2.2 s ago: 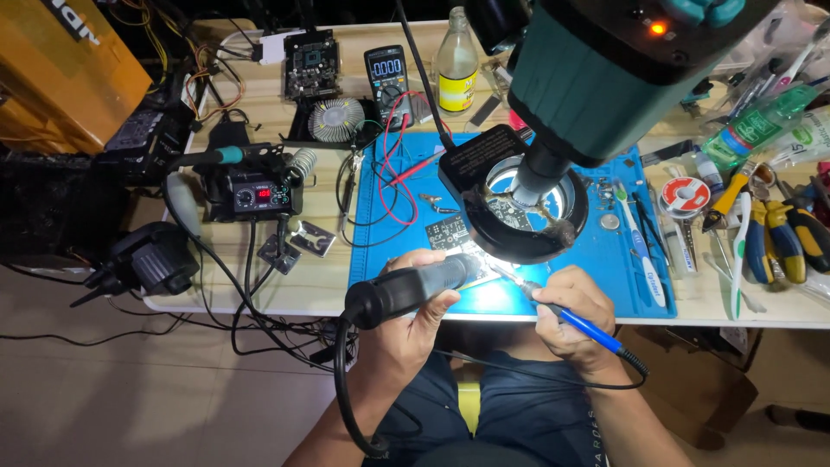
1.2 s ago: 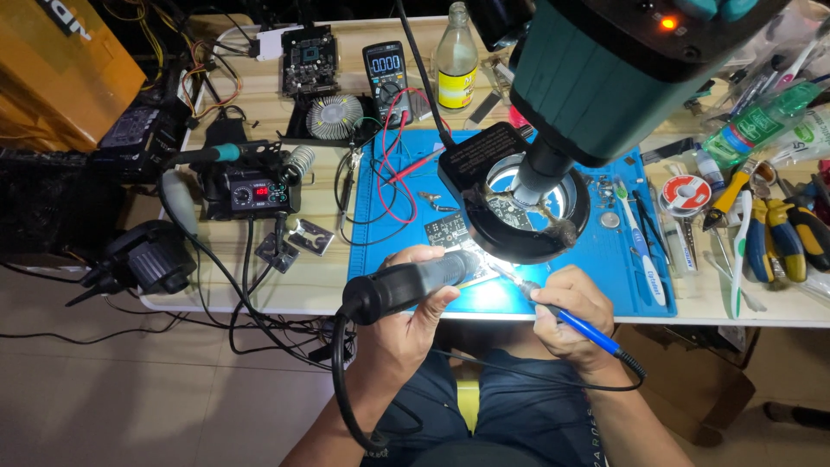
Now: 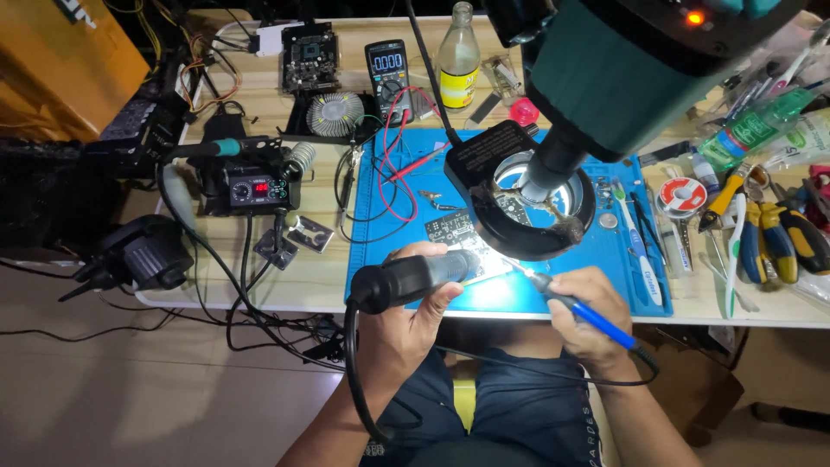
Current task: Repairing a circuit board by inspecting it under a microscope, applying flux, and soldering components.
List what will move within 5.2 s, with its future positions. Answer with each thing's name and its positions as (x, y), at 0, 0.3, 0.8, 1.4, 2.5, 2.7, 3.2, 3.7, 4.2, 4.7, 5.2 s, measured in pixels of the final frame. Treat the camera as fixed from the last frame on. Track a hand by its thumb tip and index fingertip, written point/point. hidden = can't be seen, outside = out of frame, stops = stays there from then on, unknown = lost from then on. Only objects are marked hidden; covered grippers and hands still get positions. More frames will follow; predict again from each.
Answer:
blue-handled soldering iron: (575, 305) (581, 276) (580, 294) (576, 300) stops
right hand: (549, 296)/(549, 287) (559, 266)/(560, 258) (555, 283)/(556, 277) (549, 286)/(549, 282) (545, 289)/(545, 286) (542, 289)/(544, 287) (541, 290)/(544, 286) (540, 289)/(542, 285) (540, 290)/(543, 286) (545, 289)/(544, 286) (548, 287)/(547, 283)

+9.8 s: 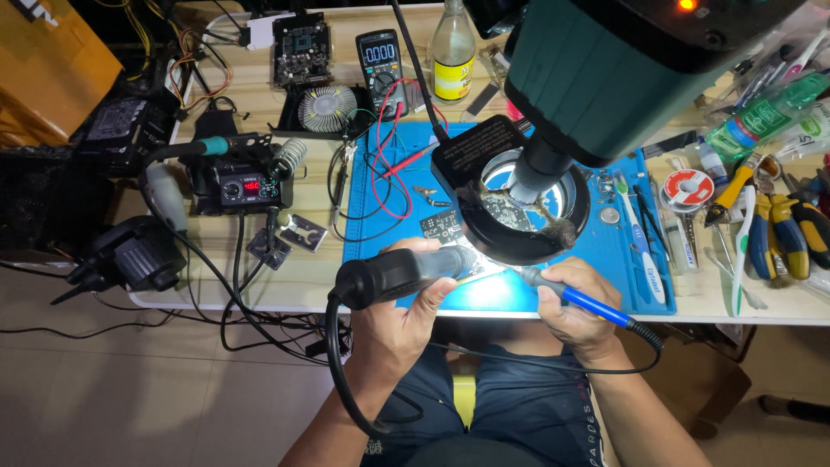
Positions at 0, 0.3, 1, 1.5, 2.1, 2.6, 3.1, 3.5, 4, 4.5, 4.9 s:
black hot air gun: (397, 275) (396, 275) (389, 278) (337, 324) (322, 347) (352, 330) (370, 306) (372, 298) (384, 298) stops
blue-handled soldering iron: (569, 293) (570, 293) (570, 293) (654, 352) (664, 316) (637, 299) (605, 297) (590, 291) (587, 278) (577, 285) (568, 282)
left hand: (453, 281)/(433, 249) (453, 282)/(431, 250) (448, 284)/(427, 251) (394, 314)/(363, 274) (387, 331)/(353, 288) (413, 316)/(383, 278) (424, 300)/(397, 263) (427, 293)/(400, 258) (435, 297)/(410, 260) (433, 296)/(418, 256) (435, 298)/(422, 258)
right hand: (540, 278)/(544, 276) (540, 278)/(545, 276) (541, 277)/(546, 273) (636, 336)/(648, 326) (655, 294)/(661, 283) (619, 275)/(619, 265) (599, 283)/(594, 269) (576, 280)/(576, 265) (559, 263)/(563, 259) (551, 275)/(549, 268) (547, 275)/(543, 268)

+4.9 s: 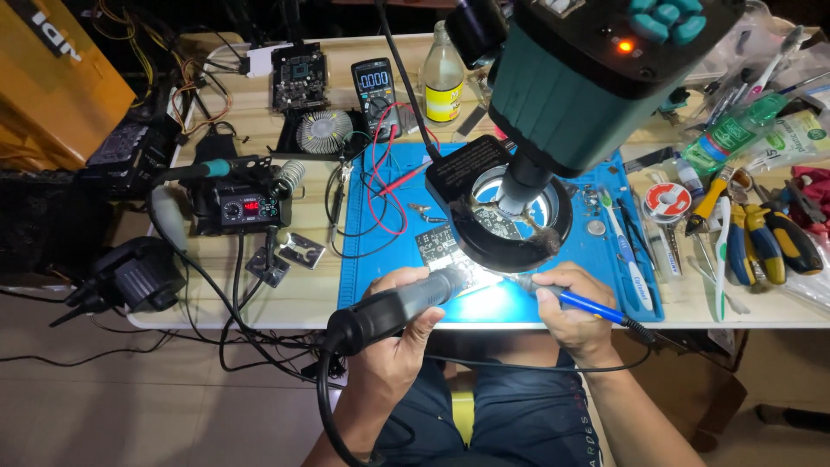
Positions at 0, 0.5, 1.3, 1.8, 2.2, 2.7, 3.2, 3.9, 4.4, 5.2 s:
black hot air gun: (392, 309) (326, 400) (118, 280) (164, 232) (198, 195) (214, 200) (234, 203) stops
blue-handled soldering iron: (563, 294) (586, 296) (571, 289) (560, 293) (567, 297) (565, 288) (505, 348) (478, 371) (467, 361) (458, 359)
left hand: (437, 311)/(422, 273) (371, 380)/(340, 351) (184, 293)/(123, 275) (158, 258)/(169, 234) (207, 207)/(199, 197) (156, 264)/(203, 225) (381, 396)/(400, 377) (488, 398)/(497, 391) (466, 380)/(483, 381) (458, 379)/(476, 381)
right hand: (542, 288)/(538, 281) (565, 283)/(571, 278) (552, 279)/(571, 271) (542, 283)/(559, 275) (545, 286)/(563, 275) (547, 283)/(563, 271) (503, 361)/(500, 329) (535, 402)/(532, 363) (567, 364)/(558, 347) (488, 365)/(494, 360)

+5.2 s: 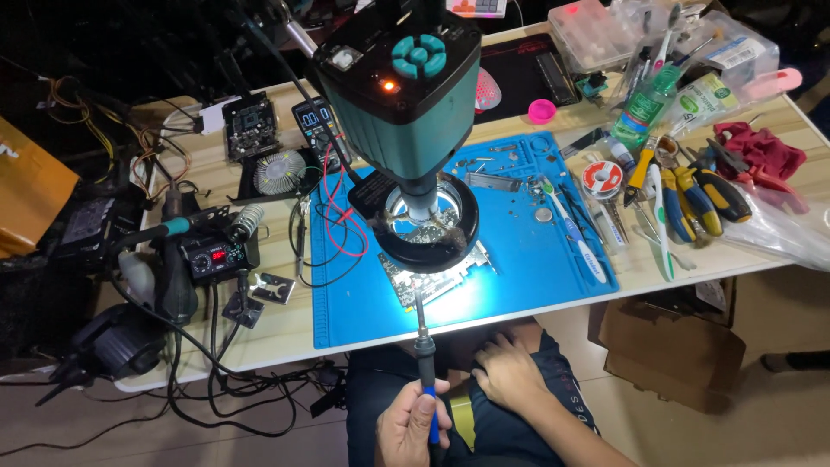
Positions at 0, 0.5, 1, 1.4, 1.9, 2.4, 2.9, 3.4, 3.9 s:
blue-handled soldering iron: (427, 370) (429, 372) (434, 382) (431, 395) (436, 386) (440, 381) (455, 379) (481, 371) (529, 372)
yellow-handled brush: (639, 171) (639, 171) (639, 171) (639, 171) (642, 159) (713, 156) (682, 233) (637, 342) (787, 299)
left hand: (427, 390)/(450, 388) (428, 395)/(448, 387) (421, 402)/(447, 409) (420, 417)/(444, 418) (436, 421)/(436, 415) (427, 402)/(448, 418) (440, 399)/(453, 427) (468, 386)/(489, 395) (518, 389)/(521, 381)
right hand: (474, 370)/(480, 364) (477, 375)/(471, 365) (631, 295)/(628, 307) (651, 166)/(651, 167) (619, 181)/(664, 143) (727, 148)/(709, 144) outside/(825, 154) (646, 341)/(629, 327) (808, 314)/(795, 281)

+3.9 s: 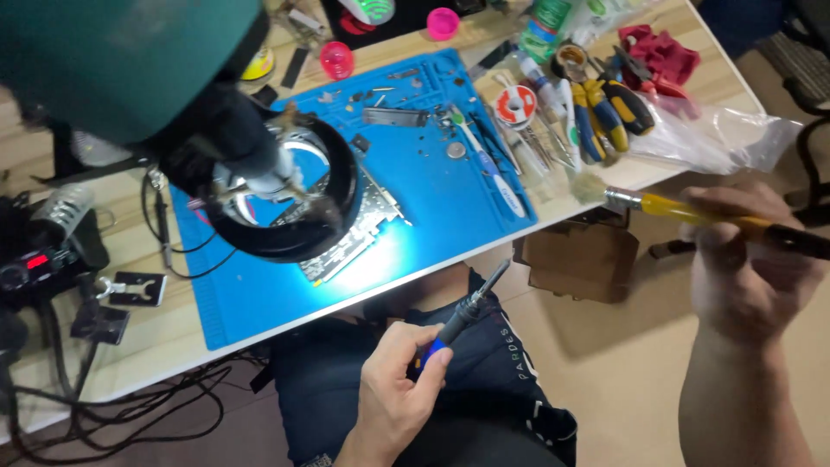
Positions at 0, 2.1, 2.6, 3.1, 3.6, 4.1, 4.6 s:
blue-handled soldering iron: (454, 327) (379, 313) (488, 270) (489, 210) (453, 209) (442, 220) (452, 221)
yellow-handled brush: (694, 213) (481, 158) stops
left hand: (444, 347)/(447, 337) (376, 361)/(384, 332) (396, 392)/(389, 371) (118, 446)/(131, 437) (328, 301)/(269, 238) (338, 291)/(273, 221) (333, 286)/(273, 219)

